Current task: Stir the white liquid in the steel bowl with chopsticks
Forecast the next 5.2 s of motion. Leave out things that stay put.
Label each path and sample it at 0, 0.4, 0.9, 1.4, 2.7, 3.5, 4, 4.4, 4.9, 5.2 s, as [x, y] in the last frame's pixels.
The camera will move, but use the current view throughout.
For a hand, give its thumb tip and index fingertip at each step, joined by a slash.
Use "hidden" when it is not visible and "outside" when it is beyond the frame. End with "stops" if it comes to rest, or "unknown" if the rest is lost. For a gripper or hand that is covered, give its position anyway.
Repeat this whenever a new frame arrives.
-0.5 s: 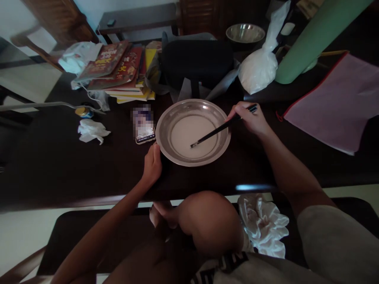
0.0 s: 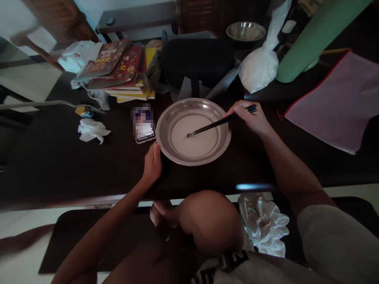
pair of black chopsticks: [221, 121] [221, 122] [229, 118] [227, 124] [220, 124] [221, 124] [225, 120] [225, 121] [230, 123] [228, 120]
right hand: [234, 107]/[232, 116] [235, 107]/[231, 118] [243, 99]/[236, 111] [241, 101]/[233, 113] [234, 108]/[229, 118] [234, 106]/[231, 117] [239, 103]/[234, 114] [239, 104]/[233, 114] [243, 100]/[234, 112] [240, 102]/[233, 112]

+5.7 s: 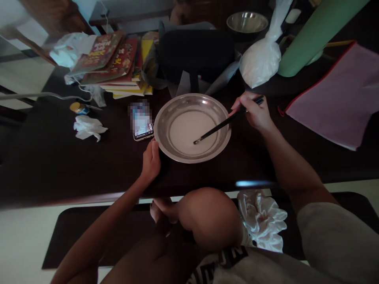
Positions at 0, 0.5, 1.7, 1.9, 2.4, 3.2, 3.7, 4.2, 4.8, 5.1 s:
pair of black chopsticks: [228, 121] [219, 121] [220, 119] [228, 118] [221, 121] [221, 119] [227, 116] [227, 121] [224, 116] [221, 119]
right hand: [240, 96]/[232, 109] [234, 102]/[229, 114] [233, 101]/[230, 109] [243, 93]/[233, 106] [236, 100]/[228, 110] [235, 100]/[228, 108] [241, 95]/[231, 105] [241, 96]/[231, 107] [238, 98]/[231, 108] [235, 101]/[227, 112]

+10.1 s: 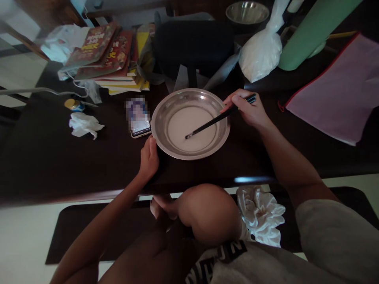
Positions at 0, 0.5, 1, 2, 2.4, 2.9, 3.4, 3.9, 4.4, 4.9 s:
pair of black chopsticks: [220, 118] [222, 111] [228, 114] [220, 113] [220, 113] [228, 113] [221, 118] [222, 112] [226, 115] [219, 116]
right hand: [235, 94]/[227, 103] [238, 93]/[229, 103] [242, 88]/[231, 101] [234, 96]/[227, 107] [233, 96]/[227, 105] [242, 89]/[231, 102] [235, 94]/[227, 106] [235, 94]/[228, 104] [241, 90]/[229, 103] [232, 96]/[226, 104]

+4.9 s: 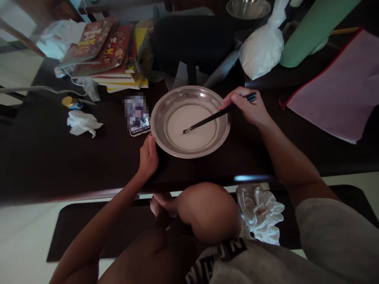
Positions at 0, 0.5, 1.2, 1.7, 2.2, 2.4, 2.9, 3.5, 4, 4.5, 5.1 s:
pair of black chopsticks: [219, 114] [226, 108] [221, 109] [229, 108] [227, 114] [222, 110] [230, 108] [219, 115] [223, 109] [229, 109] [219, 113]
right hand: [232, 94]/[226, 101] [240, 87]/[231, 99] [236, 92]/[229, 103] [244, 84]/[233, 100] [241, 87]/[231, 102] [236, 91]/[229, 103] [246, 83]/[236, 98] [233, 94]/[229, 104] [237, 89]/[231, 102] [242, 85]/[233, 99] [235, 94]/[228, 105]

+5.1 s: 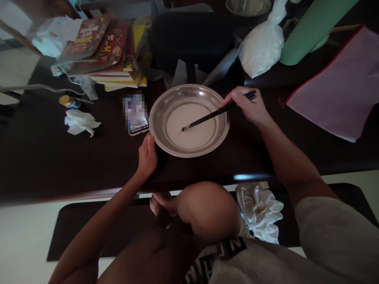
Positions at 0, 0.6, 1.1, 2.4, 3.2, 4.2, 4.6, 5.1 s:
pair of black chopsticks: [219, 112] [229, 110] [219, 115] [227, 106] [229, 109] [226, 105] [226, 105] [225, 111]
right hand: [234, 92]/[227, 104] [243, 82]/[232, 97] [235, 91]/[225, 104] [241, 85]/[232, 97] [243, 81]/[233, 96] [239, 86]/[231, 98] stops

